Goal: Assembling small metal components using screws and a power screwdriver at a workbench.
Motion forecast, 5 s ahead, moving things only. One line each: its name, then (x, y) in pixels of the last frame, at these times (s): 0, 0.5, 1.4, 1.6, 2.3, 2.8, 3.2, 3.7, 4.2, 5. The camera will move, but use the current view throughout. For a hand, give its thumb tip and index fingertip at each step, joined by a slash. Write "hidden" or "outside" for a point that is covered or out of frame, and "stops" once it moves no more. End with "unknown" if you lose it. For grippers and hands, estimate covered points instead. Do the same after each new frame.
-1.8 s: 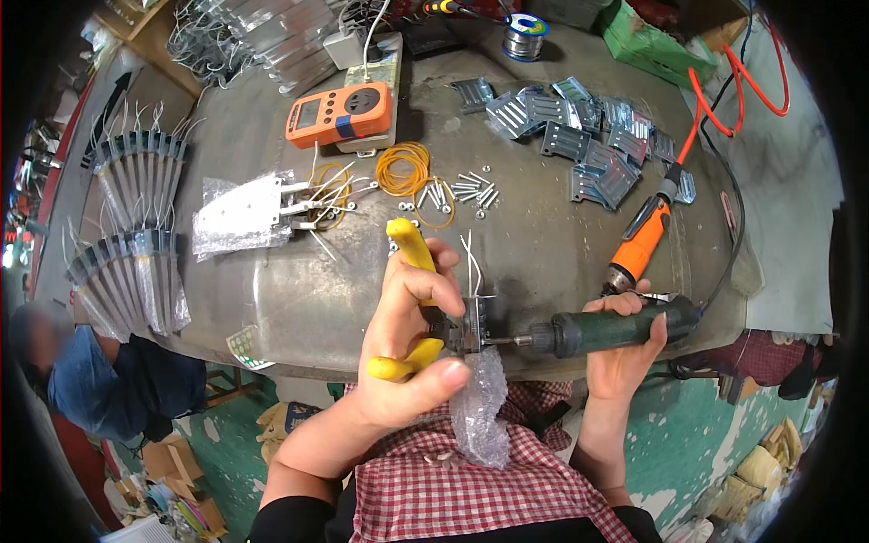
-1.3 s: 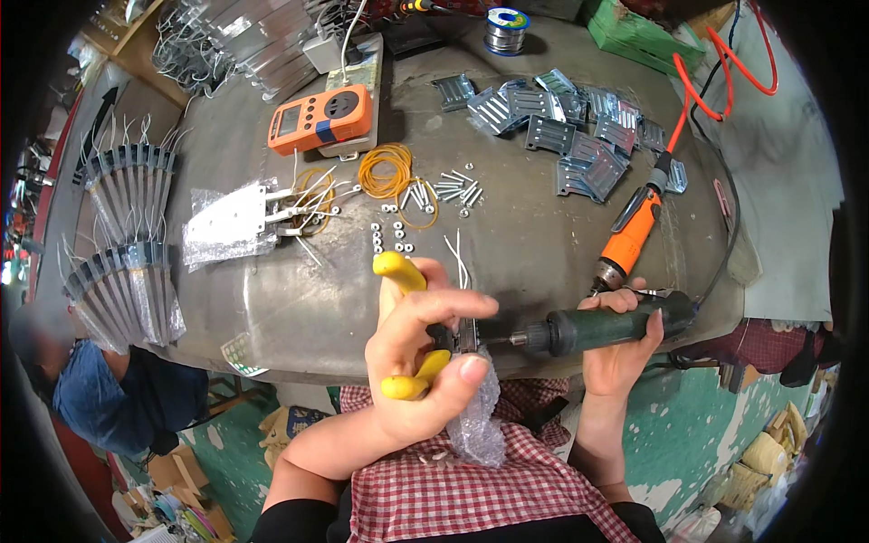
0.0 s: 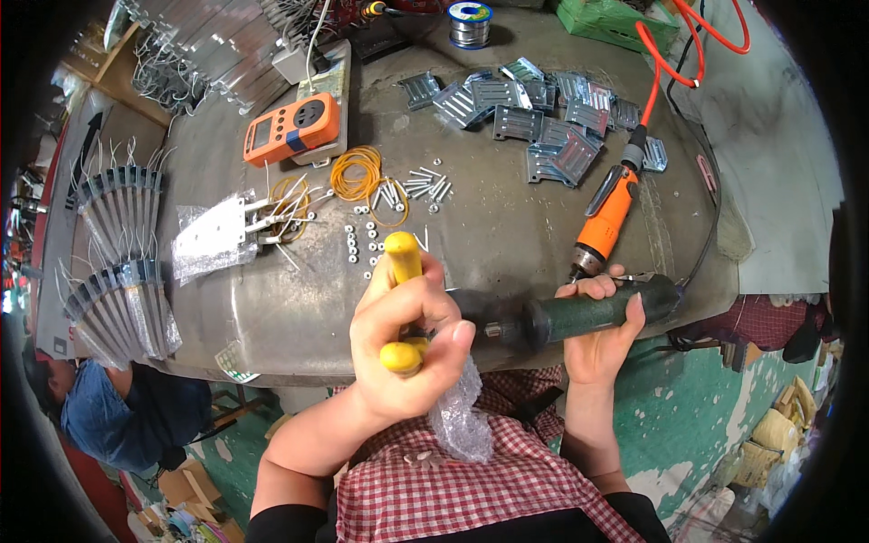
yellow-handled pliers: (405, 305) (418, 280) (502, 244) (625, 157) (253, 292) (243, 315) stops
dark green electric screwdriver: (584, 314) (580, 313) (593, 310) (580, 313) (583, 311) (589, 309) (683, 231) (687, 219) stops
orange pneumatic screwdriver: (610, 213) (610, 213) (610, 213) (610, 213) (610, 213) (610, 213) (610, 213) (617, 213) (583, 239) (606, 308)
bubble-wrapped heating plate with metal brackets: (458, 391) (450, 391) (451, 381) stops
left hand: (463, 332)/(443, 332) (470, 311)/(443, 319) (546, 281)/(512, 270) (685, 221)/(640, 199) (273, 306)/(263, 267) (441, 339)/(434, 346) (435, 338)/(431, 347) (446, 333)/(442, 338) (442, 336)/(436, 343) (437, 335)/(431, 345)
right hand: (643, 298)/(624, 270) (637, 298)/(616, 267) (639, 295)/(617, 264) (619, 291)/(597, 264) (637, 297)/(614, 264) (662, 286)/(633, 256) (688, 224)/(711, 204) (618, 250)/(658, 215) (566, 283)/(611, 223) (630, 318)/(614, 265)

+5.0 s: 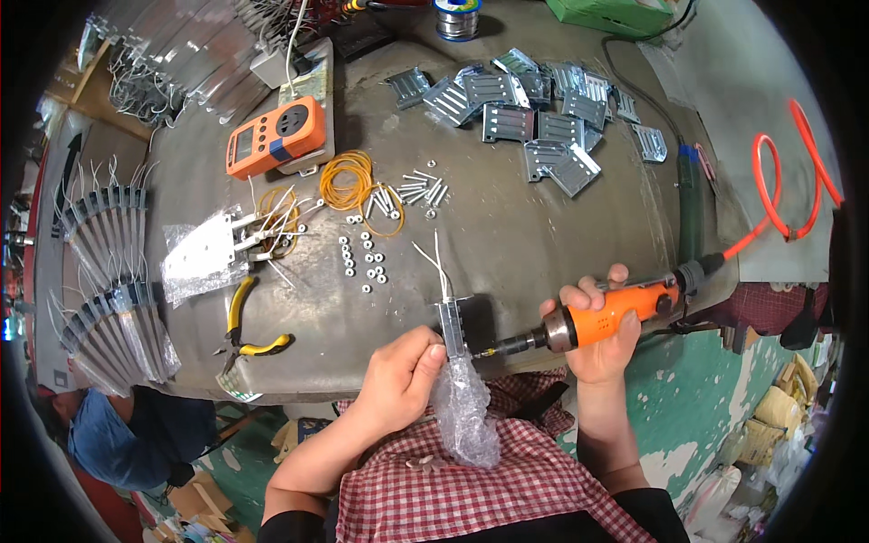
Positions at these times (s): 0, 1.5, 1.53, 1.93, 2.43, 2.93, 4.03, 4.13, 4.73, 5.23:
orange pneumatic screwdriver: (614, 311) (621, 317) (622, 317) (611, 312) (615, 318) (603, 314) (604, 307) (603, 305) (603, 303) (623, 335)
small silver nut: hidden (432, 163) (432, 163) (432, 163) (433, 158) (422, 335) (439, 351) hidden hidden hidden
left hand: (443, 347)/(436, 355) (442, 347)/(433, 354) (442, 347)/(433, 354) (442, 347)/(429, 344) (427, 171)/(429, 164) (412, 336)/(415, 324) (464, 373)/(432, 347) (467, 375)/(431, 345) (471, 381)/(428, 359) (458, 382)/(423, 359)
right hand: (639, 320)/(620, 266) (645, 322)/(633, 280) (645, 321)/(633, 279) (634, 313)/(619, 274) (631, 315)/(617, 278) (633, 309)/(617, 271) (632, 302)/(613, 266) (631, 303)/(613, 268) (631, 300)/(613, 263) (650, 346)/(640, 291)

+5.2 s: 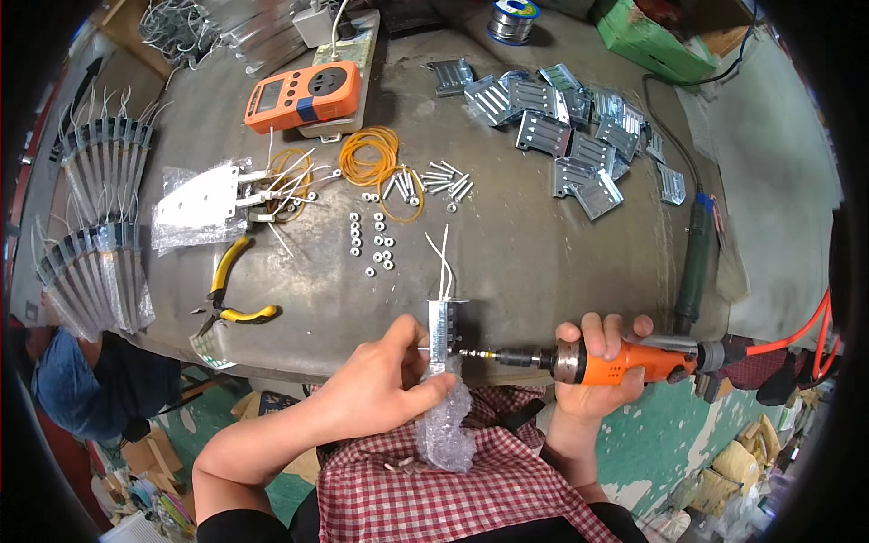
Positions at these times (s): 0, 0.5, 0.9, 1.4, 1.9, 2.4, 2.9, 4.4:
orange pneumatic screwdriver: (625, 362) (604, 345) (633, 356) (610, 345) (610, 343) (609, 342) (615, 344) (685, 257)
bubble-wrapped heating plate with metal brackets: (443, 390) (440, 388) (474, 317) (466, 283) (466, 283) (466, 283) (463, 282) (438, 269)
small silver nut: hidden hidden hidden hidden (355, 233) (411, 299) (448, 337) hidden
left hand: (451, 384)/(416, 355) (442, 382)/(411, 350) (451, 371)/(434, 361) (346, 252)/(350, 242) (346, 249)/(353, 235) (395, 304)/(399, 291) (434, 348)/(437, 335) (427, 307)/(391, 247)
right hand: (647, 377)/(645, 323) (621, 349)/(613, 304) (670, 355)/(665, 306) (636, 343)/(631, 306) (635, 341)/(628, 304) (634, 340)/(625, 304) (634, 341)/(623, 304) (667, 272)/(686, 256)

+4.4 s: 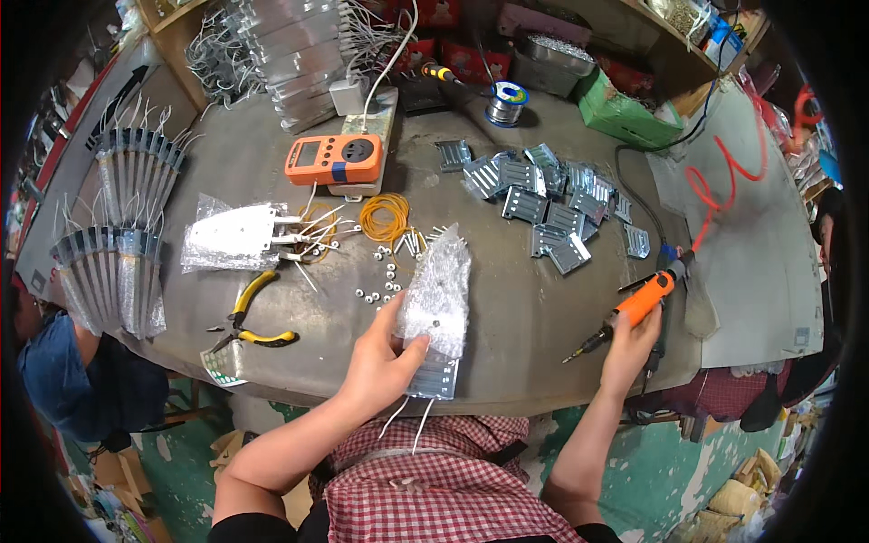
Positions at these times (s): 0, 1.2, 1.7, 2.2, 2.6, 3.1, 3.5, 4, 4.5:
bubble-wrapped heating plate with metal brackets: (436, 315) (526, 322) (494, 306) (430, 285) (530, 252) (401, 442) (421, 414) (149, 278) (123, 275)
ribbed metal bracket: (569, 254) (569, 254) (569, 254) (569, 254) (569, 254) (569, 254) (569, 254) (574, 262) (578, 308)
left hand: (426, 345)/(398, 295) (412, 284)/(412, 278) (433, 326)/(442, 302) (457, 441)/(498, 409) (344, 362)/(446, 294) (309, 433)/(409, 428) (388, 471)/(414, 403) (197, 293)/(151, 262) (148, 295)/(118, 285)
right hand: (633, 315)/(650, 300) (558, 361)/(572, 334) (519, 347)/(508, 303) (488, 328)/(495, 298) (526, 338)/(541, 295) (484, 440)/(463, 406) (435, 425)/(425, 389) (573, 271)/(582, 247) (580, 310)/(576, 284)

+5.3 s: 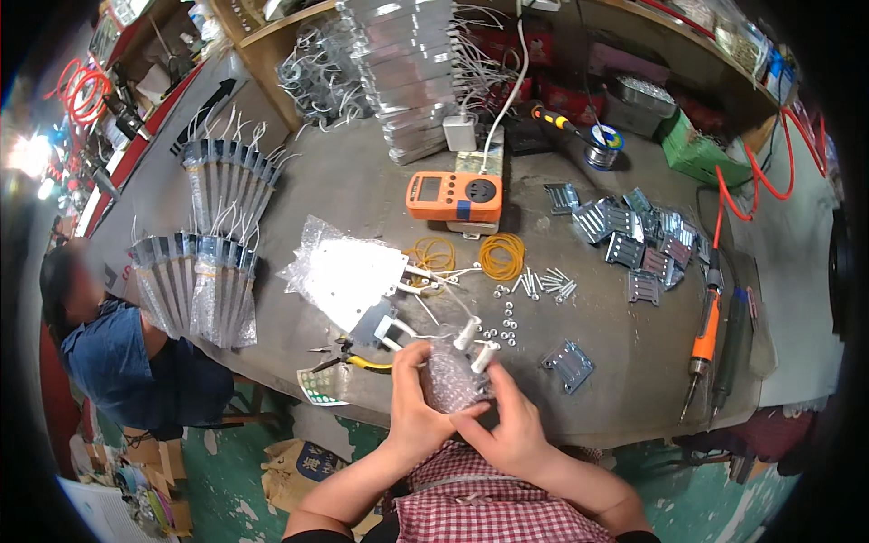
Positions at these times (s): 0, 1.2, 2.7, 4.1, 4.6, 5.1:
bubble-wrapped heating plate with white wires: (452, 379) (373, 427) (508, 465) (486, 410) (500, 420) (593, 357)
ribbed metal bracket: (570, 367) (570, 367) (526, 428) (486, 359) (509, 366) (590, 306)
long silver screw: hidden hidden hidden (560, 302) (504, 382) (578, 326)
left hand: (484, 404)/(432, 342) (378, 434)/(366, 371) (517, 444)/(536, 444) (478, 379)/(502, 377) (495, 390)/(511, 379) (604, 366)/(591, 311)
right hand: (459, 420)/(481, 366) (453, 307)/(462, 281) (546, 413)/(552, 402) (554, 328)/(558, 310) (515, 391)/(520, 378) (576, 382)/(613, 319)

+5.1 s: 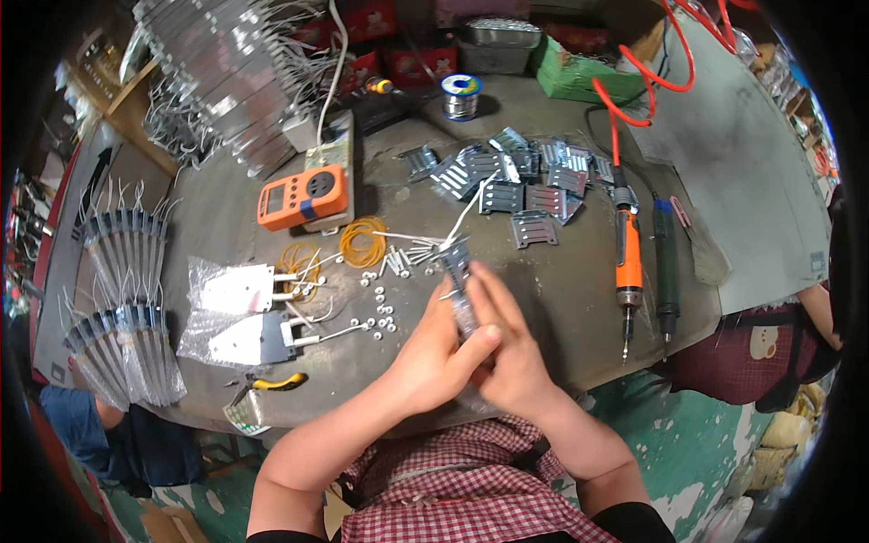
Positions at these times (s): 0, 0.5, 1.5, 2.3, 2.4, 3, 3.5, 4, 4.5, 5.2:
orange pneumatic screwdriver: (629, 254) (629, 254) (629, 254) (629, 254) (629, 254) (609, 329) (586, 348) (587, 357) stops
bubble-wrapped heating plate with white wires: (468, 326) (556, 305) (456, 405) (453, 421) (449, 421) (451, 427) (444, 428) stops
ribbed metal bracket: (459, 269) hidden hidden (459, 359) (450, 359) (467, 370) (450, 377) (448, 379) (447, 379) (452, 373)
ribbed metal bracket: (535, 229) (516, 223) (426, 352) (448, 361) (439, 360) (455, 370) (440, 378) (439, 381) (437, 380) (434, 374)
long silver screw: (448, 295) hidden hidden hidden hidden hidden (460, 397) (463, 394) stops
left hand: (491, 331)/(464, 273) (502, 216)/(498, 209) (401, 339)/(401, 329) (445, 382)/(440, 380) (436, 378)/(434, 377) (446, 389)/(443, 388) (434, 392)/(430, 395) (431, 395)/(428, 394) (433, 393)/(429, 395) (375, 315)/(383, 301)
right hand: (471, 353)/(481, 278) (567, 307)/(561, 256) (475, 420)/(447, 351) (455, 441)/(475, 375) (562, 341)/(570, 305) (623, 328)/(598, 285) (610, 352)/(591, 315) (607, 359)/(591, 327) stops

